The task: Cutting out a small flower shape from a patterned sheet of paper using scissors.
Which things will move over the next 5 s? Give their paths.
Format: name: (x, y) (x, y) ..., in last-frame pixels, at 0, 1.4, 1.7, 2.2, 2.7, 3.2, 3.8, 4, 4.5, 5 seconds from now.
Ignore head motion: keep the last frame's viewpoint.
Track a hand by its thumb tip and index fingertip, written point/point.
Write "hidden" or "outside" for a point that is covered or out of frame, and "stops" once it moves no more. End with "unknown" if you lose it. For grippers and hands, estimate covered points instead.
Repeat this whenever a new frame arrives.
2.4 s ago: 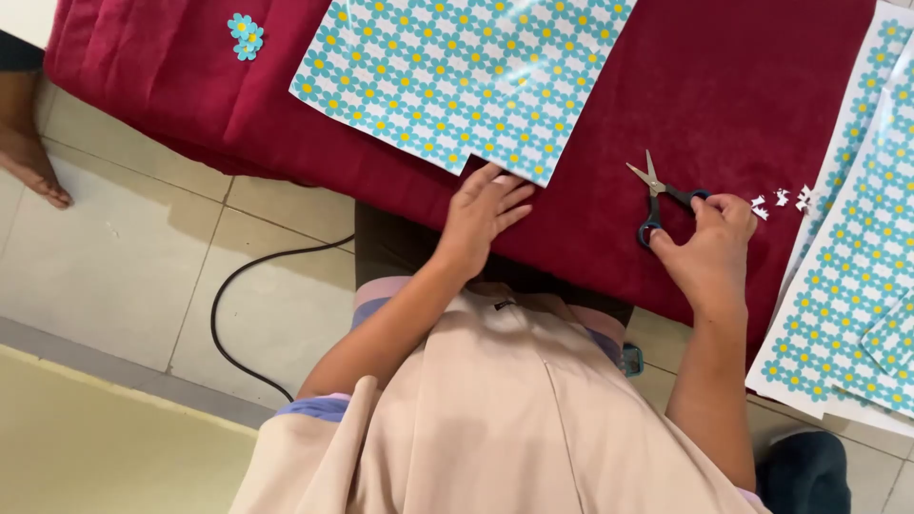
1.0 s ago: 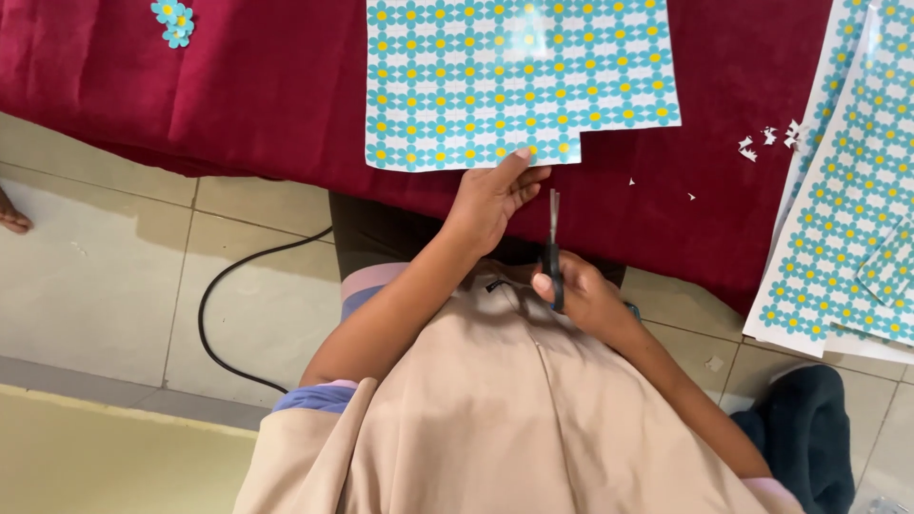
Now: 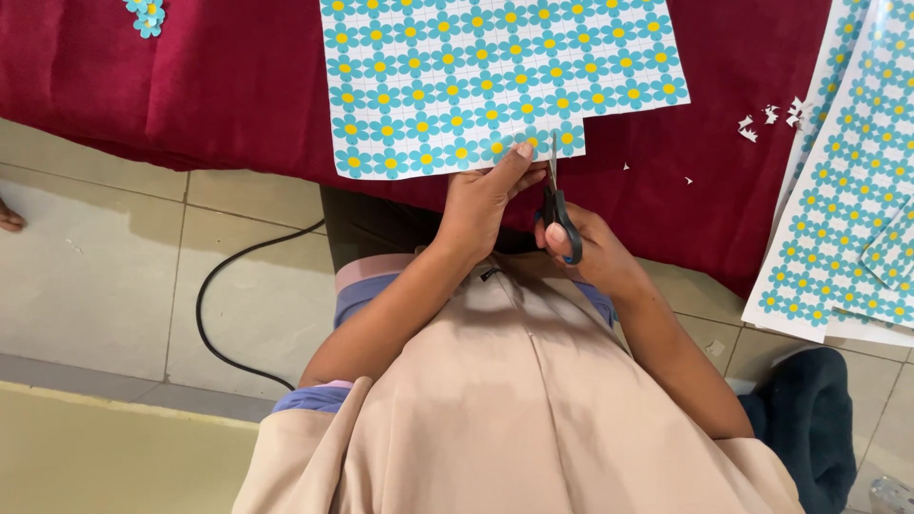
black-handled scissors: (556, 200) (550, 201) (547, 201) (541, 203) (540, 200) (541, 195) (539, 195) (545, 204) (549, 253) (595, 226)
flower-patterned paper sheet: (497, 71) (489, 76) (479, 79) (469, 82) (465, 82) (464, 85) (472, 85) (497, 84) (484, 77) (517, 79)
left hand: (527, 157)/(529, 146) (520, 158)/(523, 148) (518, 163)/(521, 153) (512, 162)/(513, 152) (511, 161)/(513, 150) (510, 162)/(512, 156) (511, 166)/(513, 160) (507, 170)/(511, 165) (483, 163)/(487, 159) (455, 172)/(453, 169)
right hand: (546, 226)/(544, 242) (540, 227)/(538, 239) (542, 231)/(536, 240) (531, 234)/(534, 256) (527, 230)/(537, 257) (529, 223)/(536, 250) (522, 223)/(530, 249) (526, 236)/(539, 244) (534, 292)/(542, 278) (563, 272)/(572, 253)

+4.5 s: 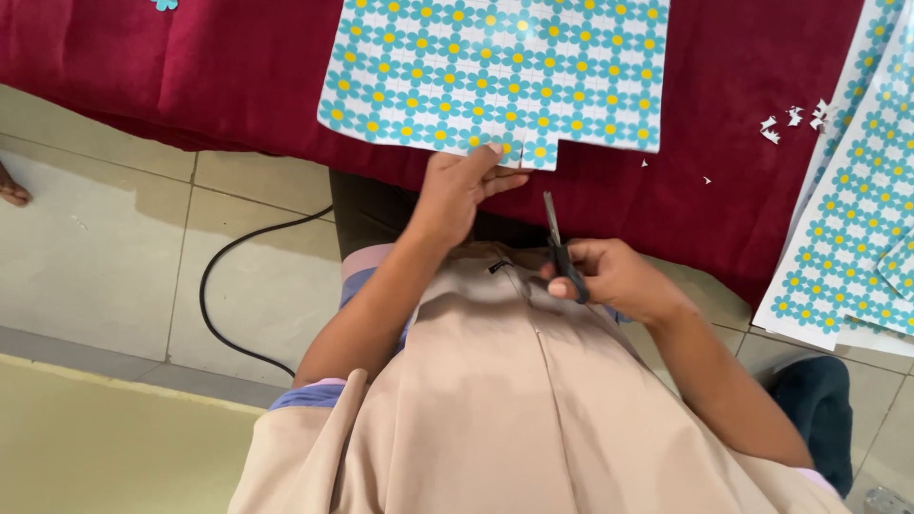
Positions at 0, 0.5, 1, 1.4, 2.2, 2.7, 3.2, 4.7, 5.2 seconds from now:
black-handled scissors: (558, 250) (607, 224) (554, 211) (536, 223) (513, 196) (509, 189) (509, 183) (510, 166) (513, 166)
flower-patterned paper sheet: (500, 69) (534, 72) (533, 64) (526, 67) (525, 60) (505, 56) (507, 51) (491, 46) (488, 45)
left hand: (495, 156)/(500, 152) (467, 165)/(465, 161) (475, 160)/(477, 161) (463, 168)/(469, 166) (458, 165)/(463, 166) (456, 158)/(459, 156) (465, 159)/(468, 156) (456, 142)/(459, 156) (454, 140)/(458, 157)
right hand: (542, 288)/(551, 275) (572, 270)/(582, 251) (562, 236)/(571, 258) (537, 256)/(566, 271) (522, 200)/(545, 244) (502, 211)/(540, 237) (500, 215)/(534, 233) (505, 193)/(553, 208) (518, 197)/(560, 203)

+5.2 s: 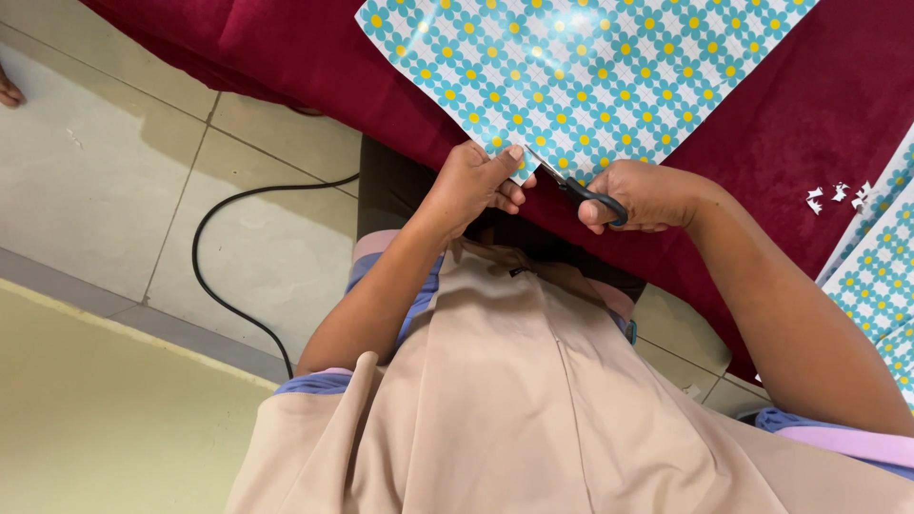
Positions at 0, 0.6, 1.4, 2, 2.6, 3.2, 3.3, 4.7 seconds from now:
black-handled scissors: (570, 184) (568, 186) (563, 190) (751, 143) (751, 135) (754, 122) (790, 145) (675, 209)
flower-patterned paper sheet: (581, 60) (584, 61) (590, 63) (574, 34) (510, 22) stops
small paper square with one flower: hidden hidden (521, 187) (596, 206) (662, 223) (723, 230) (697, 161) (680, 167)
left hand: (520, 147)/(516, 164) (521, 148)/(519, 162) (523, 174)/(520, 181) (573, 109)/(567, 117) (651, 213)/(655, 207) (708, 220)/(720, 217) (692, 146)/(698, 145) (674, 176)/(672, 181)
right hand: (570, 217)/(606, 231) (562, 220)/(604, 233) (545, 218)/(587, 232) (704, 169)/(756, 202) (703, 168)/(746, 183) (740, 154)/(761, 141) (740, 165)/(751, 160) (665, 255)/(632, 226)

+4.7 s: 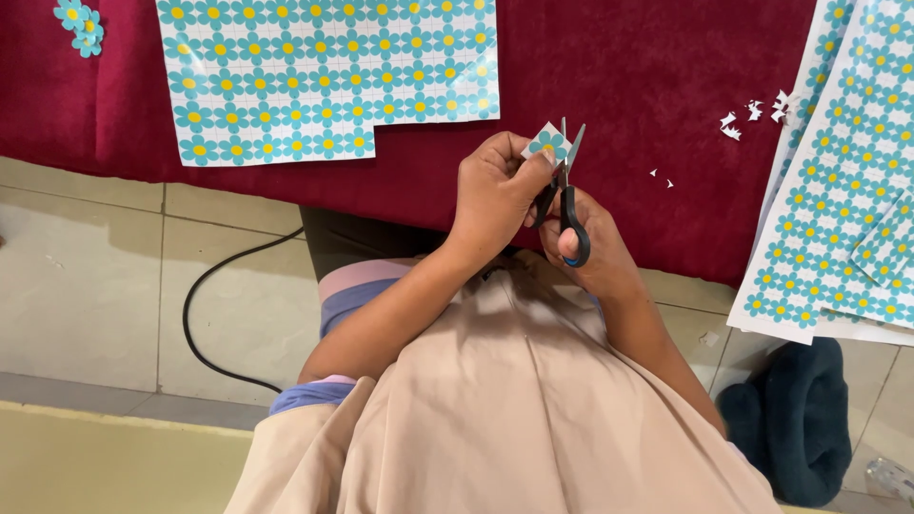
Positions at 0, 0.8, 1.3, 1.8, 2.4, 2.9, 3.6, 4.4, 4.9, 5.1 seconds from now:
black-handled scissors: (564, 187) (562, 192) (559, 194) (558, 193) (559, 191) (561, 191) (561, 210) (548, 203) (555, 220) (558, 214)
small paper square with one flower: (547, 147) (545, 150) (543, 152) (540, 152) (542, 152) (542, 150) (541, 161) (535, 155) (546, 166) (547, 160)
left hand: (543, 158)/(546, 163) (542, 165)/(543, 167) (541, 165)/(542, 169) (539, 164)/(540, 168) (542, 163)/(543, 167) (542, 162)/(543, 166) (535, 173)/(536, 174) (543, 167)/(541, 181) (547, 182)/(543, 197) (544, 176)/(541, 188)
right hand: (559, 238)/(537, 212) (555, 240)/(540, 217) (551, 241)/(539, 221) (548, 236)/(540, 220) (549, 237)/(540, 222) (550, 238)/(541, 222) (553, 268)/(548, 245) (531, 249)/(535, 233) (548, 278)/(533, 238) (564, 277)/(538, 241)

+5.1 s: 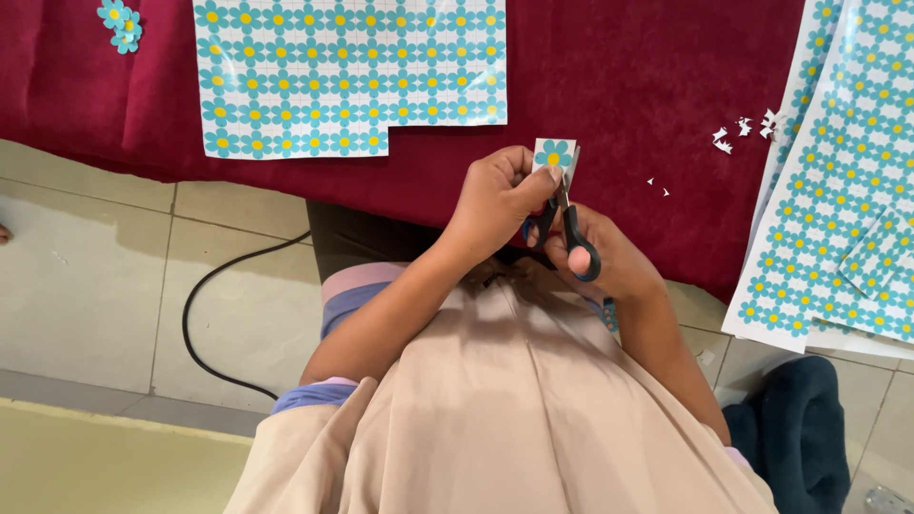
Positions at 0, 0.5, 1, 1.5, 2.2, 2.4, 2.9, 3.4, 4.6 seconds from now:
small paper square with one flower: (554, 158) (551, 155) (549, 157) (544, 155) (543, 160) (542, 162) (553, 172) (555, 180) (560, 180)
left hand: (551, 174)/(548, 185) (552, 175)/(549, 183) (548, 175)/(548, 183) (546, 173)/(544, 181) (538, 179)/(536, 188) (537, 180)/(535, 189) (538, 156)/(536, 175) (542, 173)/(546, 184) (554, 177)/(552, 183)
right hand: (570, 266)/(543, 236) (572, 261)/(541, 230) (555, 253)/(540, 225) (548, 250)/(539, 229) (546, 252)/(546, 240) (546, 254)/(549, 242) (552, 276)/(538, 242) (566, 276)/(532, 242) (570, 262)/(552, 239)

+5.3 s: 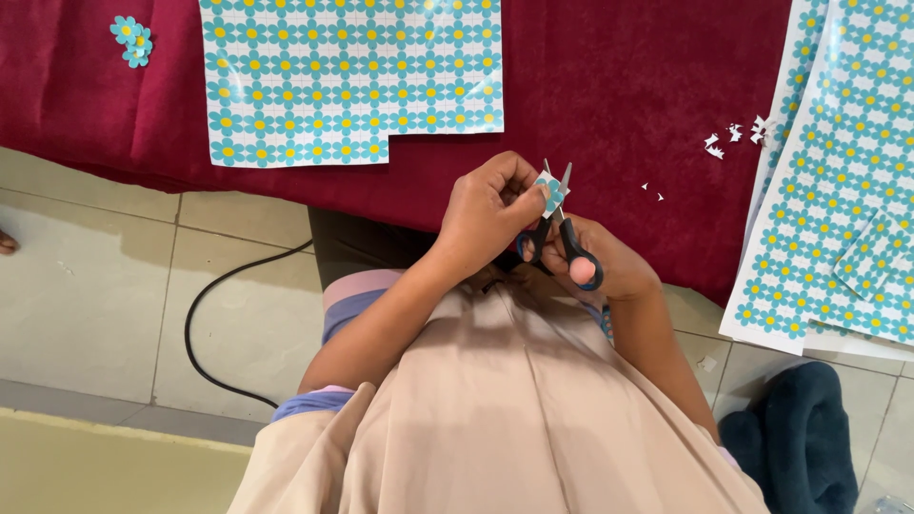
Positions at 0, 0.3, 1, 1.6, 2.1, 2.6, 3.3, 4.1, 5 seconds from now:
black-handled scissors: (558, 221) (558, 216) (557, 205) (555, 206) (556, 205) (558, 211) (555, 204) (624, 157) (589, 188)
small paper square with one flower: (550, 193) (549, 190) (547, 180) (547, 180) (546, 179) (543, 184) (538, 180) (549, 184) (537, 144)
left hand: (536, 190)/(539, 192) (543, 190)/(544, 194) (538, 179)/(541, 186) (541, 178)/(542, 184) (536, 177)/(536, 181) (534, 181)/(530, 188) (529, 179)/(528, 182) (544, 193)/(537, 180) (522, 154)/(525, 163)
right hand: (576, 282)/(540, 250) (567, 267)/(534, 248) (562, 250)/(548, 245) (554, 247)/(536, 239) (553, 251)/(543, 239) (557, 258)/(554, 243) (543, 244)/(555, 241) (557, 171)/(591, 168) (540, 225)/(559, 209)

